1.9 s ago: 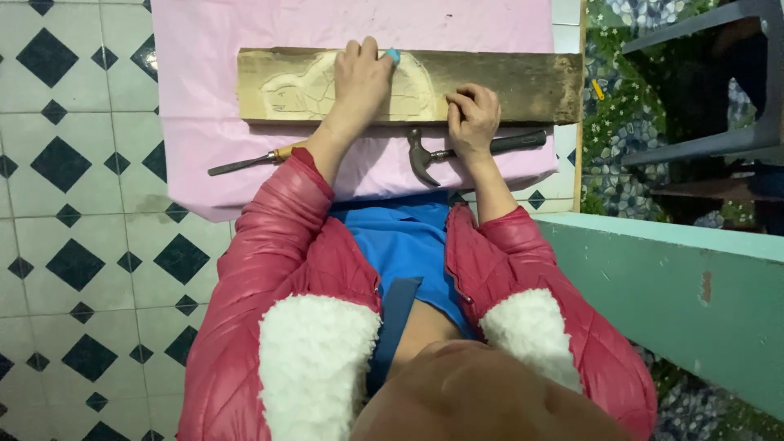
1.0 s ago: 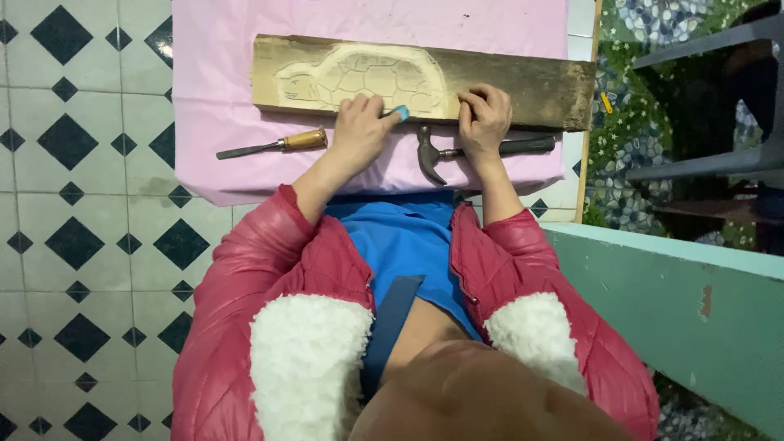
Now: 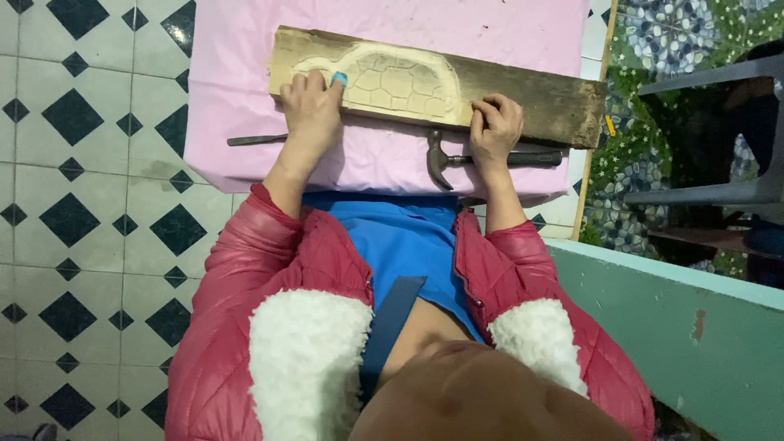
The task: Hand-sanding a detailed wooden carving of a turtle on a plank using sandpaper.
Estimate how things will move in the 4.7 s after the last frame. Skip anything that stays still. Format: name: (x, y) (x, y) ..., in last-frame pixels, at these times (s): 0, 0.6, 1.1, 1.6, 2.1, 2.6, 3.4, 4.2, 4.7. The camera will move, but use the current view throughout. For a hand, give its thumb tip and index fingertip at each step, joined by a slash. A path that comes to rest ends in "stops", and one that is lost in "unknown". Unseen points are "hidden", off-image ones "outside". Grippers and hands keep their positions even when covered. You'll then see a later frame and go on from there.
folded blue sandpaper: (338, 80) (361, 57) (381, 53) (411, 59) (439, 74) (427, 105) (373, 96) (392, 106) (345, 84)
left hand: (332, 102)/(338, 86) (352, 77)/(361, 64) (372, 75)/(381, 67) (402, 72)/(409, 70) (431, 86)/(435, 83) (408, 111)/(423, 110) (372, 106)/(374, 108) (383, 117)/(388, 116) (336, 102)/(345, 89)

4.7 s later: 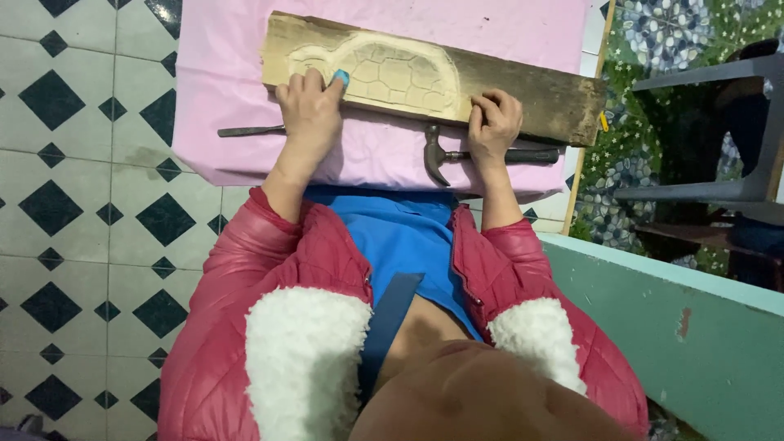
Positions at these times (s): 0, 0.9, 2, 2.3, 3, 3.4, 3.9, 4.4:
folded blue sandpaper: (341, 77) (357, 47) (425, 58) (443, 76) (414, 96) (405, 105) (341, 91) (327, 84)
left hand: (331, 96)/(340, 83) (347, 72)/(355, 61) (415, 70)/(418, 70) (431, 87)/(432, 88) (398, 118)/(413, 102) (392, 122)/(407, 104) (329, 113)/(341, 90) (324, 106)/(331, 88)

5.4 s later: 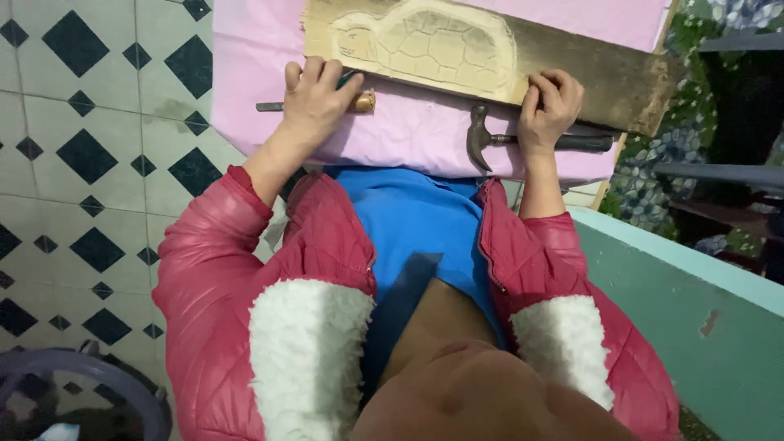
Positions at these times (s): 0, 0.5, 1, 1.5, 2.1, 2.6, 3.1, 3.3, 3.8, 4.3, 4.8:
folded blue sandpaper: (348, 77) (396, 86) (391, 87) (393, 90) (393, 79) (385, 85) (362, 48) (382, 39) (398, 25) (437, 10) (487, 31)
left hand: (352, 79)/(361, 80) (389, 88)/(394, 84) (374, 87)/(399, 85) (379, 93)/(396, 90) (364, 76)/(398, 72) (384, 86)/(382, 85) (356, 57)/(369, 51) (366, 53)/(380, 44) (386, 42)/(395, 33) (415, 24)/(435, 21) (477, 43)/(484, 42)

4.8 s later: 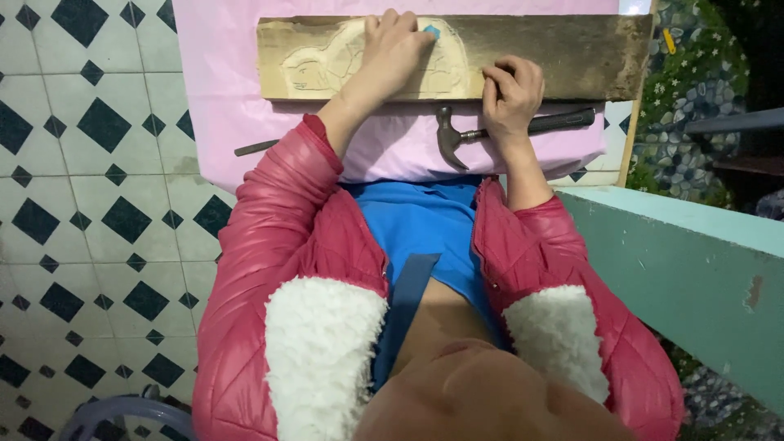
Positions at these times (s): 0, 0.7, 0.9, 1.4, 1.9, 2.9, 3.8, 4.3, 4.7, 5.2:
folded blue sandpaper: (431, 32) (444, 90) (435, 93) (420, 91) (406, 100) (389, 106) (408, 85) (410, 82) (358, 94) (360, 88)
left hand: (424, 46)/(432, 43) (431, 98)/(443, 95) (425, 103)/(438, 98) (400, 101)/(426, 94) (395, 111)/(408, 98) (388, 111)/(372, 83) (422, 139)/(376, 80) (424, 147)/(402, 91) (421, 182)/(429, 173) (418, 180)/(425, 173)
right hand: (492, 76)/(484, 71) (490, 75)/(482, 69) (491, 75)/(484, 70) (492, 76)/(484, 71) (483, 84)/(476, 81) (396, 98)/(391, 76) (401, 99)/(399, 64) (420, 107)/(407, 64) (369, 110)/(362, 89) (355, 103)/(364, 98)

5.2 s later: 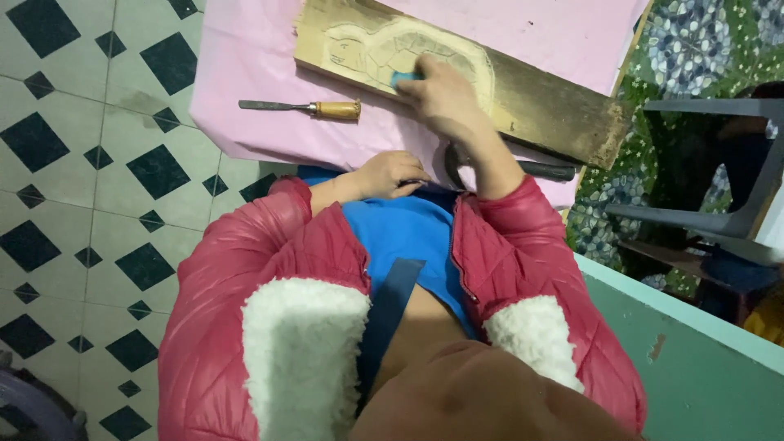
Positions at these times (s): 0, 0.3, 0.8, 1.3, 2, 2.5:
folded blue sandpaper: (403, 80) (375, 66) (374, 71) (344, 66) (422, 45) (459, 106)
left hand: (423, 185)/(430, 180) (425, 185)/(430, 179) (422, 184)/(428, 180) (423, 180)/(429, 179) (456, 182)/(467, 179) (531, 265)/(558, 268)
right hand: (394, 92)/(402, 91) (374, 80)/(383, 77) (374, 82)/(377, 82) (358, 81)/(353, 76) (427, 63)/(428, 64) (454, 128)/(447, 107)

